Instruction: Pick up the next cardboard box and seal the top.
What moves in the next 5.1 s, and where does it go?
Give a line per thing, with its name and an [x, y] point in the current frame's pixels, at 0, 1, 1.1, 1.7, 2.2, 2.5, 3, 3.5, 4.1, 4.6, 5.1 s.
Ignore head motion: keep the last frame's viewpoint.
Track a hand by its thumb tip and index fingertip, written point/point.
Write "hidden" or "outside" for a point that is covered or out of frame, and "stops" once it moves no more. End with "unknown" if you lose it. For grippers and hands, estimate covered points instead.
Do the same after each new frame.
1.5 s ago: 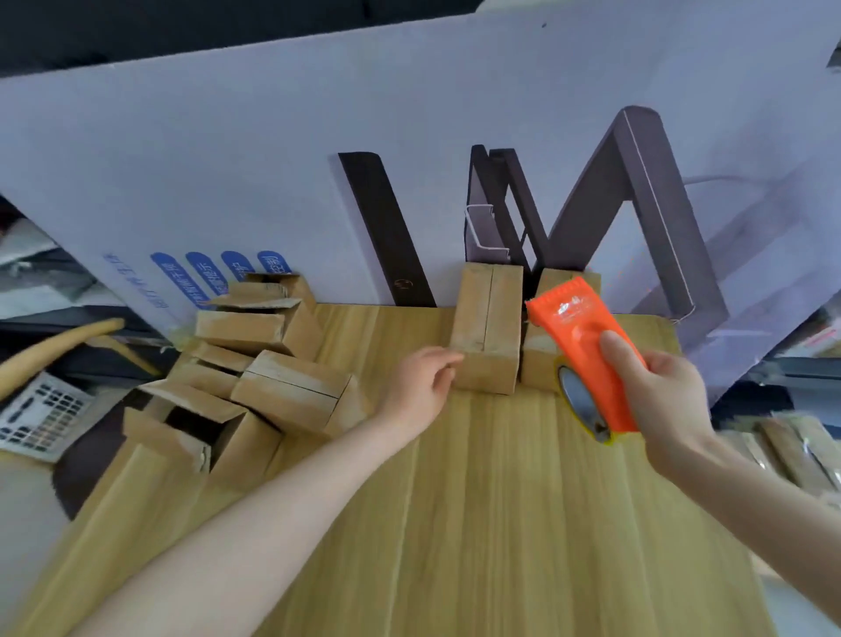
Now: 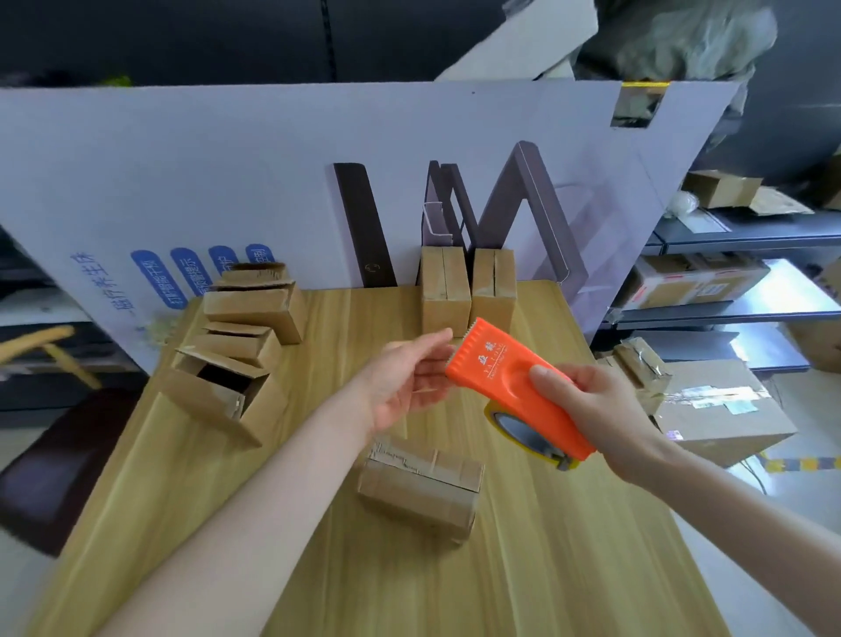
orange tape dispenser: [518, 391] [522, 480] [513, 489] [485, 483] [479, 484] [479, 484] [478, 487] [488, 490] [525, 509] [520, 502] [551, 366]
small closed cardboard box: [420, 486] [420, 486] [420, 486] [420, 486] [420, 486] [420, 486] [422, 493] [435, 497] [437, 488] [432, 487] [407, 501]
left hand: [453, 334]/[461, 356] [340, 408]/[341, 405] [346, 426]/[346, 426] [352, 442]/[353, 446] [362, 449]/[368, 451] [357, 436]/[349, 431] [401, 438]/[402, 419] [426, 438]/[419, 455] [426, 437]/[420, 455] [434, 462]/[432, 451] [458, 339]/[474, 351]
right hand: [526, 369]/[525, 399] [522, 459]/[553, 490] [511, 473]/[538, 497] [475, 460]/[508, 481] [472, 463]/[505, 481] [472, 464]/[503, 481] [475, 468]/[503, 490] [485, 473]/[509, 493] [522, 490]/[553, 510] [508, 475]/[537, 491] [563, 352]/[579, 389]

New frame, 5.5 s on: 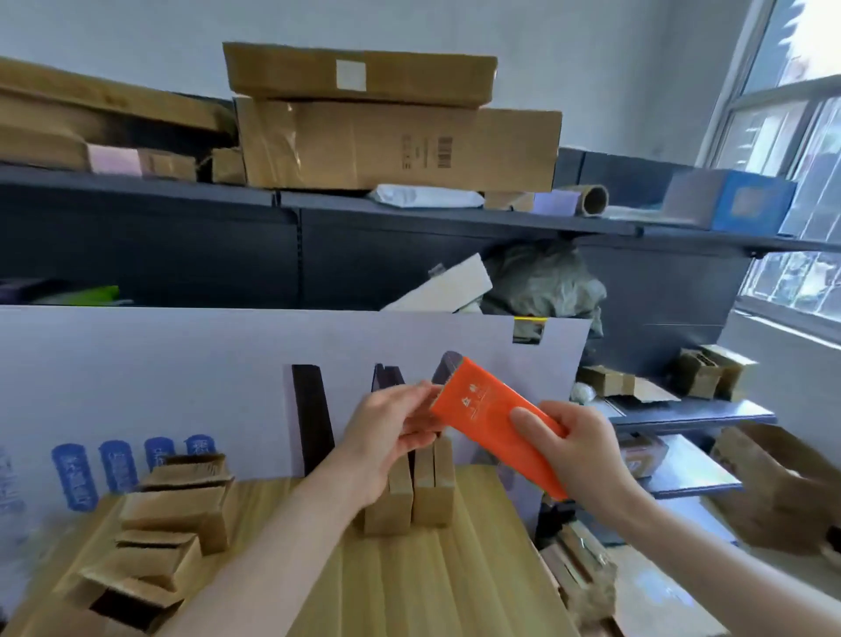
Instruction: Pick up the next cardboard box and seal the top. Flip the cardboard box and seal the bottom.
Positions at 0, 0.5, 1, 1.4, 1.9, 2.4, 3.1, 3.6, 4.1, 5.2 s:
orange tape dispenser: [497, 423] [459, 350] [432, 405] [424, 470] [416, 575] outside outside outside outside outside
left hand: [429, 386]/[452, 397] [392, 291]/[413, 313] [375, 362]/[388, 366] [342, 409]/[378, 433] [361, 545]/[367, 534] outside outside outside outside outside
right hand: [514, 411]/[540, 452] [475, 340]/[489, 372] [452, 395]/[468, 425] [439, 454]/[450, 492] [428, 558]/[455, 594] outside outside outside outside outside

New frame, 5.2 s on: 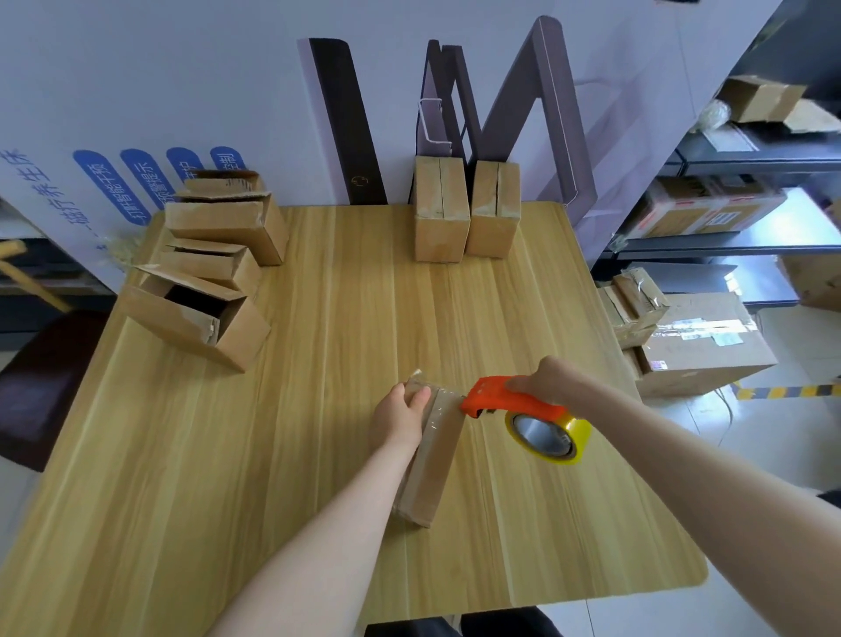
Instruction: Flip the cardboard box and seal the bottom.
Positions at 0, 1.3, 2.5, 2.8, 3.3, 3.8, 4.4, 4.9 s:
orange tape dispenser: [526, 411] [520, 420] [531, 400] [526, 374] [491, 376] [486, 376] [486, 377] [487, 369]
small closed cardboard box: [428, 453] [479, 472] [481, 411] [458, 401] [460, 433] [456, 430] [448, 429] [456, 441]
left hand: [422, 386]/[413, 392] [389, 444]/[403, 453] [474, 392]/[435, 397] [427, 391]/[396, 372] [436, 389]/[417, 364] [438, 391]/[436, 367] [401, 398]/[388, 396] [399, 427]/[393, 387]
right hand: [504, 379]/[538, 392] [529, 402]/[557, 426] [536, 377]/[551, 414] [539, 353]/[549, 394] [505, 348]/[507, 388] [499, 348]/[495, 390] [501, 349]/[502, 389] [506, 345]/[503, 383]

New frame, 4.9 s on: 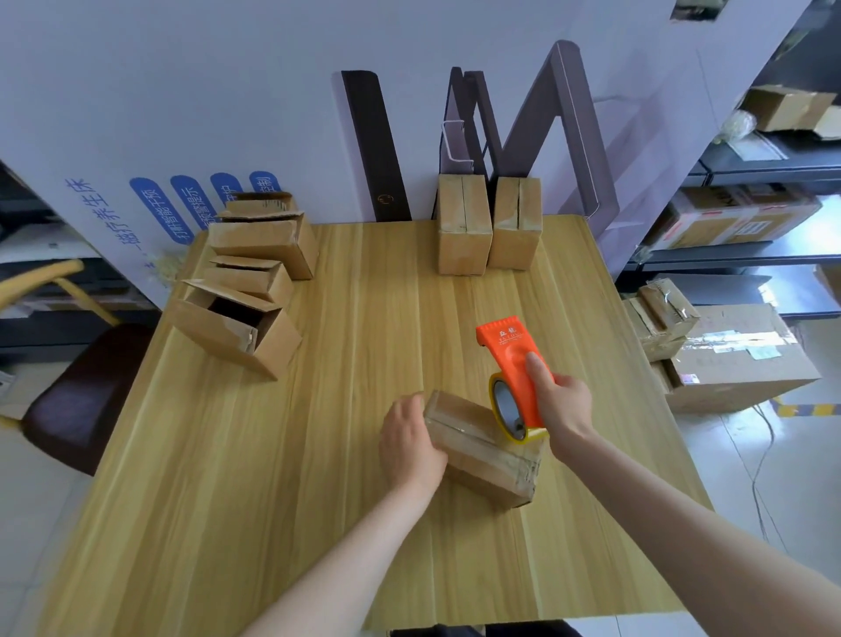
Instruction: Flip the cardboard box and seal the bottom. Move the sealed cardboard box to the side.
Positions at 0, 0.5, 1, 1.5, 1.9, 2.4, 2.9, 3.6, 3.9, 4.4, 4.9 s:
orange tape dispenser: [513, 376] [552, 370] [524, 359] [524, 373] [592, 459] [568, 493] [548, 470] [531, 411] [524, 401] [552, 397] [542, 409]
small closed cardboard box: [482, 448] [457, 448] [445, 452] [445, 452] [445, 452] [445, 452] [445, 452] [464, 458] [468, 456] [481, 445] [496, 451]
left hand: [426, 433]/[420, 394] [462, 430]/[433, 404] [462, 303]/[478, 308] [482, 321]/[478, 321] [461, 350]/[476, 344] [474, 383]/[477, 380] [465, 375]/[467, 376] [450, 404]/[430, 389] [450, 402]/[430, 387] [444, 405]/[423, 400] [453, 417]/[432, 388]
right hand: [530, 353]/[528, 390] [572, 357]/[564, 385] [541, 353]/[543, 378] [536, 363]/[553, 398] [607, 449]/[616, 486] [581, 478]/[595, 513] [557, 453]/[574, 485] [539, 399]/[562, 413] [533, 390]/[546, 401] [567, 378]/[577, 420] [561, 381]/[555, 421]

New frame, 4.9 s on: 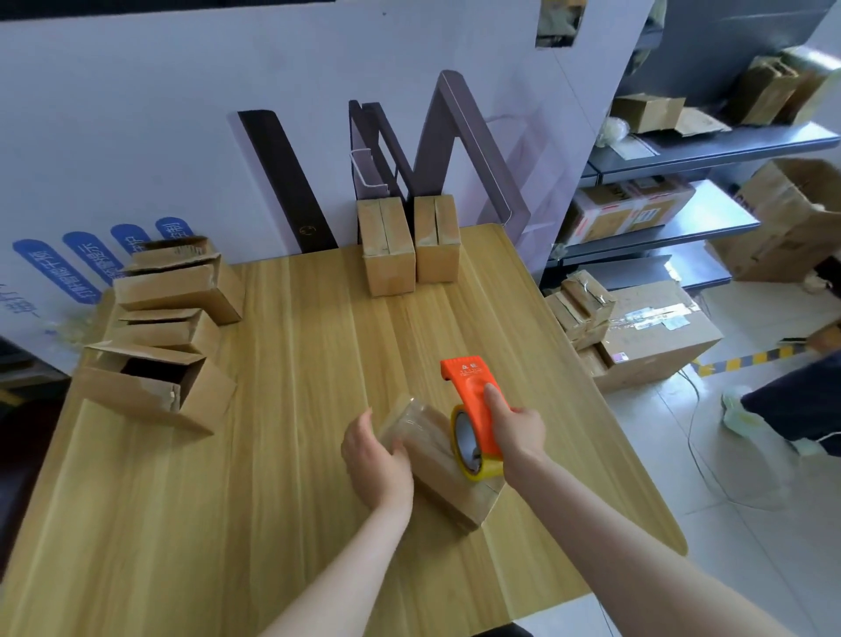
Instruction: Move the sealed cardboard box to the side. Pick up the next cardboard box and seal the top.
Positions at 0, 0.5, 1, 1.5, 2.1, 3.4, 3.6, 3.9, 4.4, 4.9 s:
orange tape dispenser: [474, 414] [473, 414] [473, 413] [473, 413] [461, 415] [414, 273] [413, 266] [402, 273] [275, 321] [270, 362]
small closed cardboard box: [440, 464] [446, 466] [447, 467] [440, 465] [437, 463] [332, 265] [339, 252] stops
left hand: [395, 438]/[370, 413] [406, 416]/[402, 394] [408, 413]/[408, 379] [387, 440]/[357, 435] [383, 436]/[380, 423] [318, 265]/[301, 268] [322, 249]/[308, 248] [316, 254]/[304, 256] [149, 341]/[164, 327] [171, 375]/[188, 363]
right hand: [488, 384]/[488, 423] [489, 383]/[489, 424] [486, 382]/[487, 421] [488, 382]/[493, 422] [474, 382]/[475, 421] [425, 252]/[425, 280] [423, 246]/[420, 272] [411, 252]/[409, 278] [285, 298]/[290, 330] [279, 338]/[280, 373]

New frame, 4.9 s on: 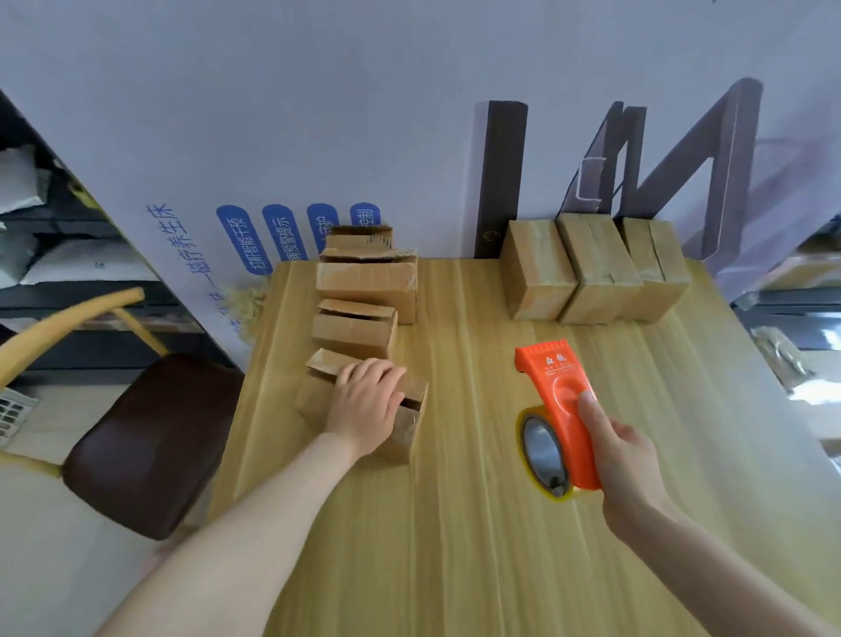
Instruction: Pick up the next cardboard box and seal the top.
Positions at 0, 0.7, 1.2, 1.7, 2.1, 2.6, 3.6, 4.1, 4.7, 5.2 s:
orange tape dispenser: [557, 415] [756, 493] outside outside [805, 500] [805, 575] [651, 532] [646, 531] [645, 530] [664, 537]
cardboard box with loose flaps: [361, 405] [575, 534] [580, 540] [580, 540] [580, 540] [580, 540] [580, 540] [580, 540] [590, 550] [583, 552]
left hand: [396, 389]/[400, 374] [648, 544]/[618, 502] [720, 392]/[723, 419] [737, 405]/[723, 413] [630, 396]/[643, 403] [538, 492]/[544, 516] [484, 512]/[489, 532] [477, 515]/[471, 530] [562, 486]/[563, 506] [560, 476]/[551, 497]
right hand: [580, 391]/[565, 430] [788, 473]/[768, 512] outside outside outside/[829, 511] [789, 544]/[832, 574] [636, 508]/[673, 511] [633, 505]/[670, 510] [638, 507]/[673, 512] [659, 515]/[694, 527]

